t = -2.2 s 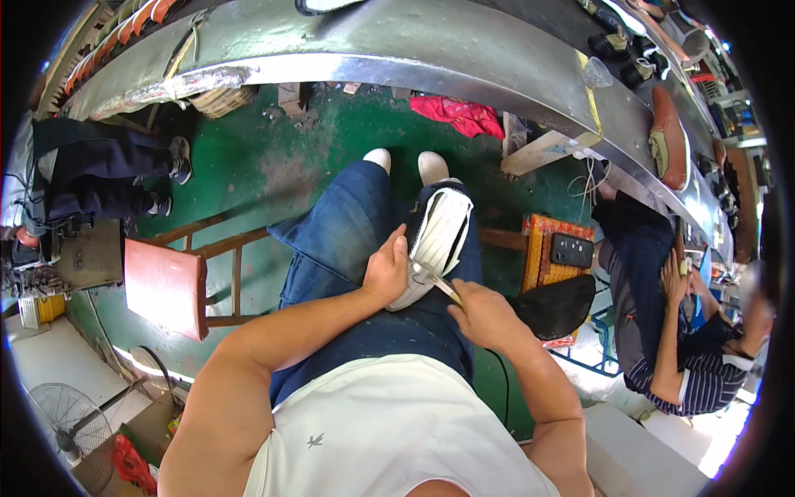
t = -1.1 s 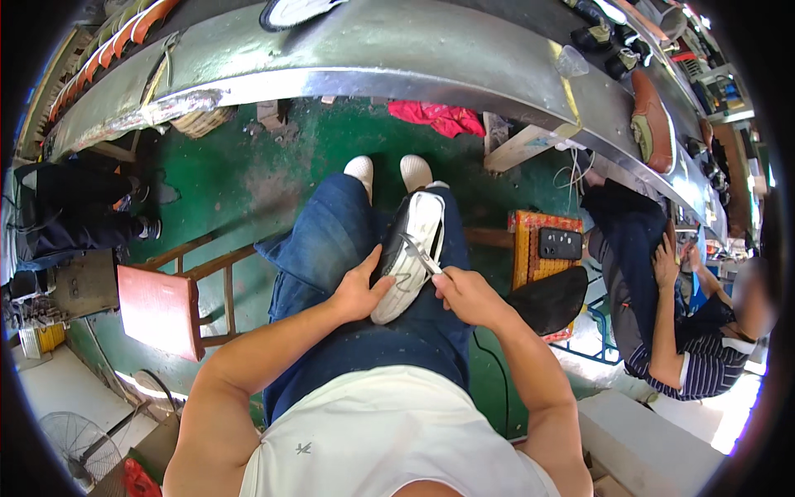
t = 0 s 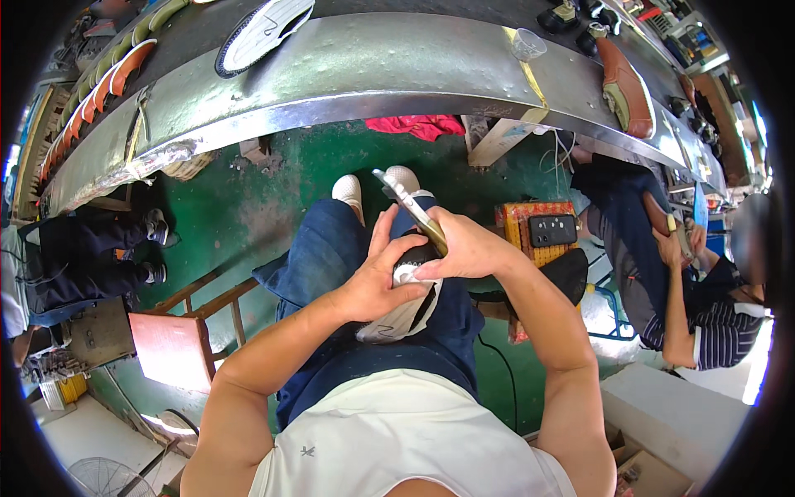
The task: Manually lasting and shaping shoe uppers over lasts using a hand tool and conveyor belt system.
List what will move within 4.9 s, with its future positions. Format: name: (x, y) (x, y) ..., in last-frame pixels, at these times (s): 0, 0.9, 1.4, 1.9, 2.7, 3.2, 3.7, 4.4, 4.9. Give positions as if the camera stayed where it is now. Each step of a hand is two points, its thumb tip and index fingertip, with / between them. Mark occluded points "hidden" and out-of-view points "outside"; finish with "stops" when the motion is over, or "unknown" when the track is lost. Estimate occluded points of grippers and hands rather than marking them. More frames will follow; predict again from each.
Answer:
metal lasting pliers: (416, 214) (468, 275) (427, 293) (422, 282) (408, 273) (415, 284) (449, 276) (427, 308) (406, 302)
black shoe with white insole: (405, 296) (393, 283) (400, 281) (399, 279) (391, 280) stops
left hand: (418, 293)/(422, 239) (418, 239)/(406, 219) (383, 280)/(382, 270) (370, 259)/(388, 253) (367, 259)/(389, 257) (385, 254)/(388, 244) (403, 253)/(396, 251) (409, 260)/(407, 258) (399, 259)/(396, 255)
right hand: (417, 277)/(424, 223) (457, 307)/(455, 293) (440, 323)/(442, 311) (433, 311)/(440, 313) (424, 299)/(433, 291) (409, 301)/(413, 311) (449, 296)/(444, 306) (444, 325)/(442, 308) (422, 316)/(425, 305)

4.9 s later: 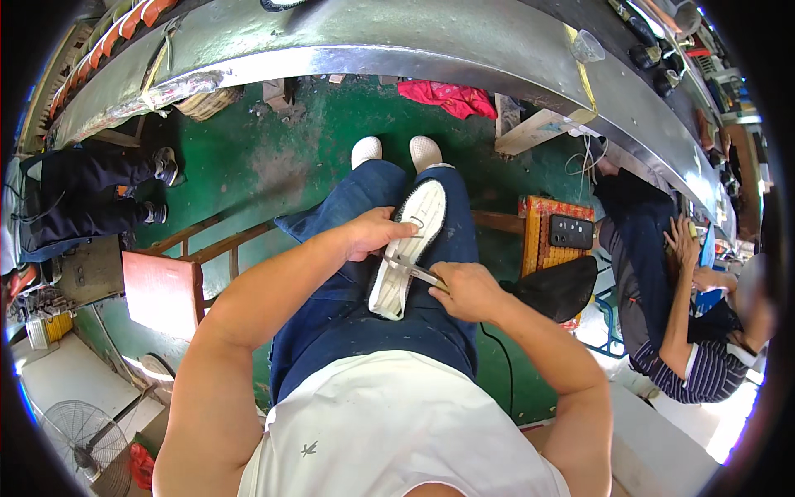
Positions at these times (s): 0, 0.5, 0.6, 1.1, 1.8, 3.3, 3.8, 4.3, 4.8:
metal lasting pliers: (420, 275) (432, 296) (425, 307) (451, 304) (458, 260) (460, 246) (430, 254) (433, 245) (450, 247)
black shoe with white insole: (407, 248) (422, 251) (419, 250) (419, 252) (406, 242) outside stops
black shoe with white insole: (286, 2) (286, 2) (286, 2) (286, 2) (286, 2) (369, 194) (388, 248) (397, 245) (405, 245)
left hand: (420, 229)/(415, 224) (419, 257)/(411, 221) (419, 255)/(409, 222) (403, 289)/(387, 239) (384, 272)/(376, 229) (369, 158)/(364, 102) (383, 201)/(388, 170) (392, 192)/(398, 167) (404, 198)/(409, 169)
right hand: (434, 292)/(438, 280) (442, 318)/(450, 312) (442, 326)/(452, 319) (457, 330)/(450, 332) (462, 270)/(445, 279) (456, 265)/(446, 264) (424, 290)/(417, 277) (433, 276)/(415, 273) (451, 265)/(431, 269)

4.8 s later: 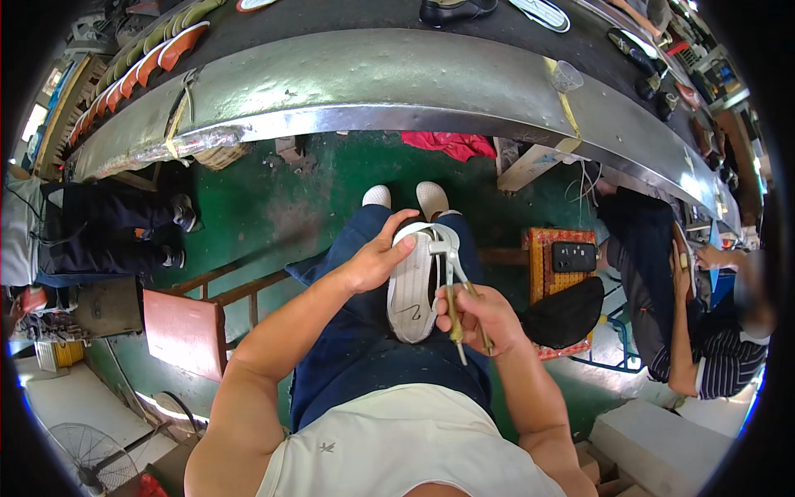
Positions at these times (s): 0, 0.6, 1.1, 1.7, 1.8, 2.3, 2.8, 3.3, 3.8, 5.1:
metal lasting pliers: (455, 281) (435, 254) (441, 272) (476, 362) (468, 345) (475, 242) (482, 288) (436, 308) (443, 308) (452, 270)
black shoe with white insole: (415, 283) (409, 281) (411, 282) (420, 324) (417, 325) (426, 292) (422, 291) (430, 290) (434, 293) (433, 284)
left hand: (411, 240)/(414, 213) (404, 232)/(405, 210) (409, 239)/(411, 216) (412, 366)/(425, 347) (412, 365)/(423, 347) (424, 325)/(412, 270) (406, 275)/(418, 273) (411, 325)/(415, 275) (410, 304)/(417, 277) (421, 308)/(428, 271)
right hand: (456, 297)/(439, 302) (438, 280)/(442, 274) (462, 303)/(463, 287) (435, 343)/(448, 331) (429, 338)/(439, 319) (451, 264)/(447, 254) (466, 309)/(466, 302) (463, 324)/(460, 297) (464, 335)/(468, 321) (460, 286)/(465, 280)

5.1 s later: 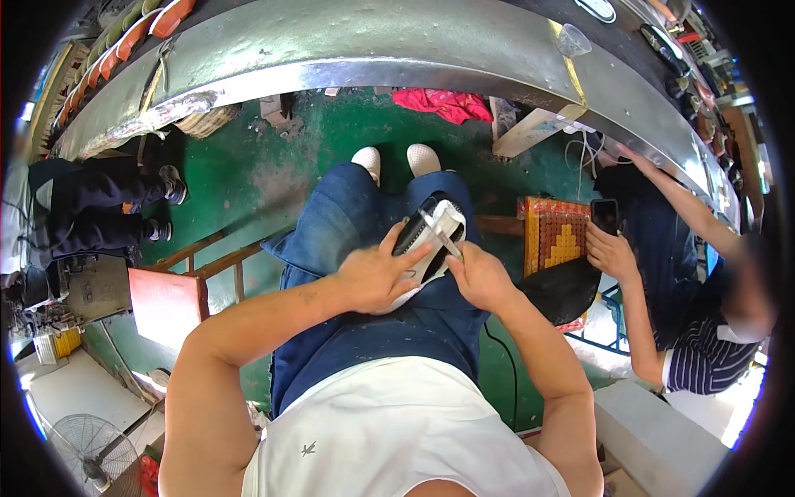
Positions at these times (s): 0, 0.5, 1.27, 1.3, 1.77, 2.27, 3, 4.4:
metal lasting pliers: (443, 237) (467, 254) (459, 273) (457, 274) (448, 276) (437, 256) (455, 271) (445, 306)
black shoe with white insole: (422, 252) (420, 244) (413, 257) (413, 258) (418, 259) (413, 257) (418, 256) (347, 273)
left hand: (409, 277)/(418, 237) (387, 294)/(386, 231) (412, 256)/(406, 230) (409, 255)/(402, 234) (404, 246)/(395, 251) (399, 224)/(416, 229) (430, 235)/(425, 224) (330, 232)/(362, 229)
right hand: (451, 256)/(457, 249) (463, 279)/(462, 281) (464, 305)/(465, 297) (463, 307)/(464, 299) (457, 308)/(456, 299) (447, 282)/(459, 278) (456, 292)/(446, 296) (471, 323)/(463, 285)

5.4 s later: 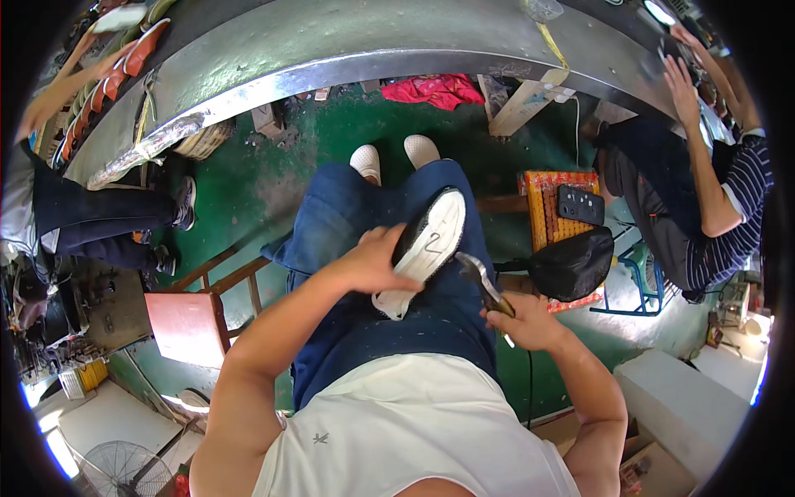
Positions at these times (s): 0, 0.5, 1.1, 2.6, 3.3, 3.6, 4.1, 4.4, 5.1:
metal lasting pliers: (487, 290) (452, 276) (473, 264) (455, 264) stops
black shoe with white insole: (421, 252) (429, 254) (431, 251) (395, 119) (417, 56) (434, 13) outside stops
left hand: (416, 271)/(403, 242) (399, 266)/(392, 258) (427, 272)/(411, 220) (343, 133)/(409, 127) (374, 55)/(432, 57) (398, 3)/(454, 17) outside outside outside
right hand: (488, 315)/(491, 315) (465, 305)/(474, 300) (482, 293)/(480, 279) (462, 288)/(471, 282) (429, 139)/(424, 62) outside (591, 54)/(606, 47) (594, 57)/(608, 45) (597, 61)/(608, 46)

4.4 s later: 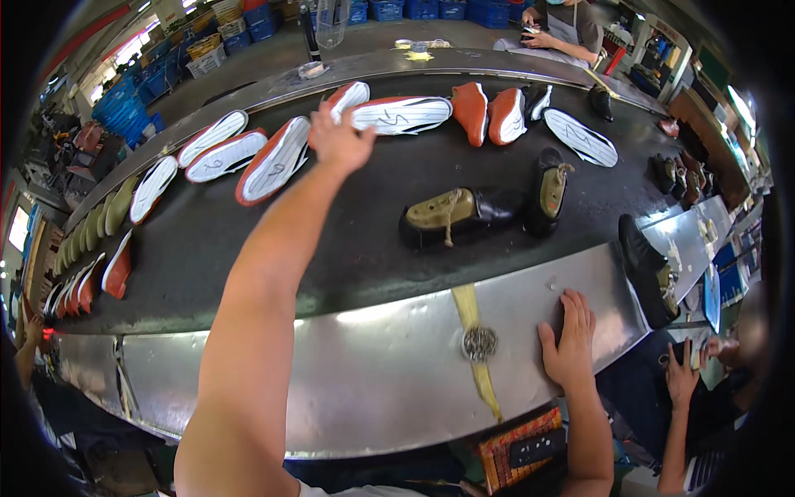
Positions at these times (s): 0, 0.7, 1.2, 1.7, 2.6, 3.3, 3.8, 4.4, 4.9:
metal lasting pliers: outside outside outside outside outside (381, 492) (386, 486) (386, 440) (421, 484)
orange shoe with white insole: (400, 116) (391, 130) (182, 381) (203, 382) outside outside outside outside outside
orange shoe with white insole: (345, 102) (355, 114) (179, 318) (165, 323) stops
left hand: (368, 128)/(344, 109) (387, 145)/(355, 146) (174, 404)/(162, 377) (214, 357)/(202, 318) outside outside/(328, 496) outside/(337, 495) outside/(351, 480) outside/(347, 495)
right hand: (543, 328)/(564, 297) (547, 331)/(565, 298) (503, 383)/(512, 376) outside outside outside outside outside/(369, 484) outside

